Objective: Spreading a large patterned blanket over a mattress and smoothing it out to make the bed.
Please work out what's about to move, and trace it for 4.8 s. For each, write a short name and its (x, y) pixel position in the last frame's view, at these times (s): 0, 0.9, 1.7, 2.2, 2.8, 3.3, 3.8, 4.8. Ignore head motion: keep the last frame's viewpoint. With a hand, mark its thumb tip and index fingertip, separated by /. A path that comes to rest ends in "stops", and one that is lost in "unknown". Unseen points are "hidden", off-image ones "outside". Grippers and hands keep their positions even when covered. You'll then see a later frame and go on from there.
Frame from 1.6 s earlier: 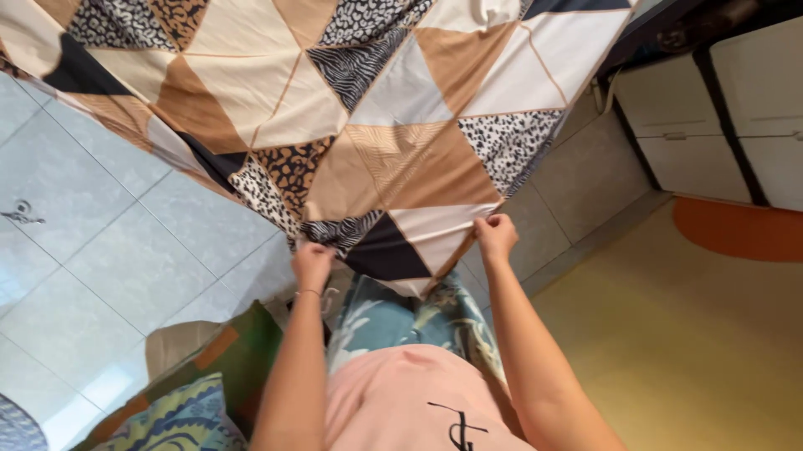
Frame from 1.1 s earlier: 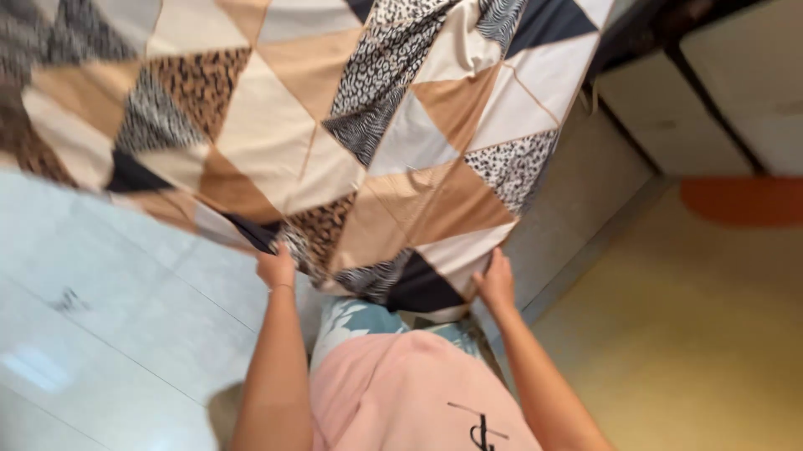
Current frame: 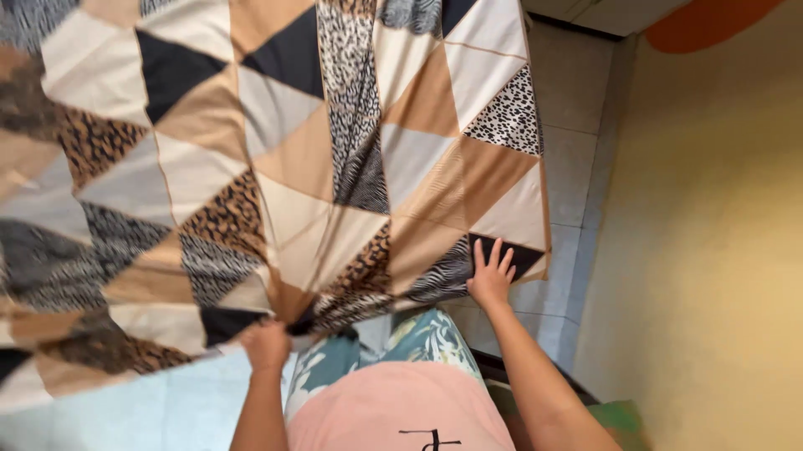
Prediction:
large triangle-patterned blanket with animal prints: (213, 157) (125, 154) (79, 156) (31, 139) (51, 128) (47, 129) (44, 134) (8, 168)
left hand: (281, 327)/(270, 323) (203, 333)/(206, 341) (150, 311)/(155, 311) (96, 335)/(104, 338) (99, 275)/(108, 270) (73, 276)/(67, 286) (45, 318)/(61, 316) (16, 362)/(19, 367)
right hand: (471, 283)/(479, 241) (331, 345)/(338, 305) (244, 351)/(255, 312) (149, 364)/(146, 324) (140, 370)/(155, 337) (144, 374)/(161, 340) (143, 374)/(158, 338) (148, 396)/(156, 360)

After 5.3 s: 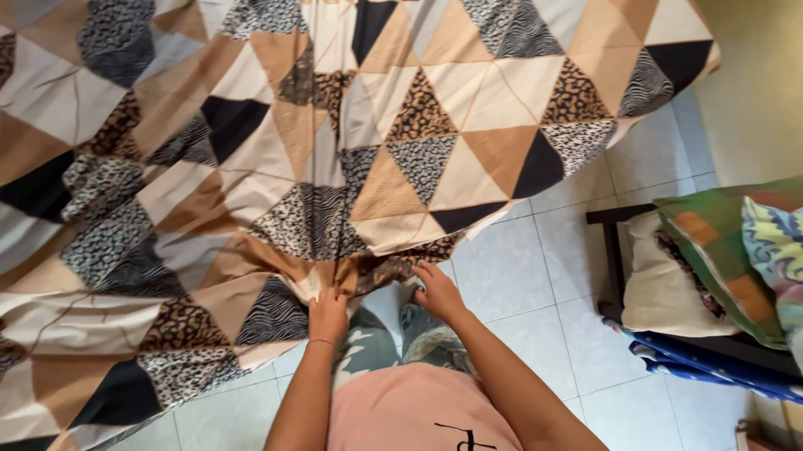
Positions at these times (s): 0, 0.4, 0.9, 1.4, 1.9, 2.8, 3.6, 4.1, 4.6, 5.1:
large triangle-patterned blanket with animal prints: (307, 125) (293, 127) (272, 128) (265, 124) (264, 121) (250, 151) (201, 179) (199, 172) (336, 98) (336, 98)
left hand: (343, 305)/(343, 301) (287, 327)/(289, 324) (204, 372)/(210, 367) (212, 396)/(211, 397) (209, 371)/(207, 376) (231, 413)/(232, 399) (57, 446)/(61, 424) (91, 389)/(92, 383) (252, 342)/(252, 331) (329, 294)/(328, 279)
right hand: (418, 292)/(412, 267) (350, 310)/(345, 297) (333, 330)/(332, 304) (329, 326)/(332, 307) (333, 322)/(334, 300) (325, 362)/(325, 337) (212, 391)/(214, 373) (272, 380)/(274, 359) (368, 367)/(368, 348) (445, 320)/(448, 302)

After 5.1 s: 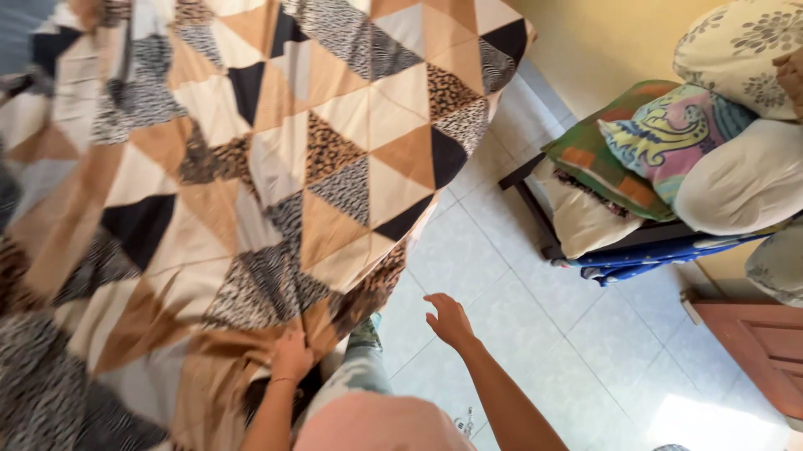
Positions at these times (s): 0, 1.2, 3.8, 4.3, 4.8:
large triangle-patterned blanket with animal prints: (226, 169) (226, 169) (322, 61) (291, 100) (292, 105)
left hand: (312, 344)/(304, 331) (405, 170)/(400, 174) unknown
right hand: (428, 313)/(424, 297) (522, 95)/(520, 86) (482, 7)/(474, 10) (480, 13)/(473, 14) (487, 80)/(482, 60)

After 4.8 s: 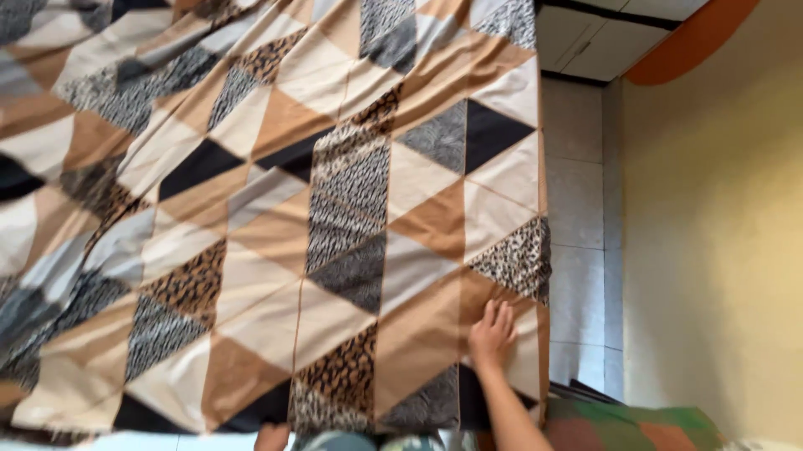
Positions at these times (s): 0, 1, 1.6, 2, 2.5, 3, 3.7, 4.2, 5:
large triangle-patterned blanket with animal prints: (232, 200) (213, 187) (196, 189) (196, 189) (196, 189) (196, 189) (196, 189) (196, 189) outside
right hand: (482, 322)/(491, 299) (305, 412)/(333, 381) outside/(286, 445) outside outside outside outside outside outside

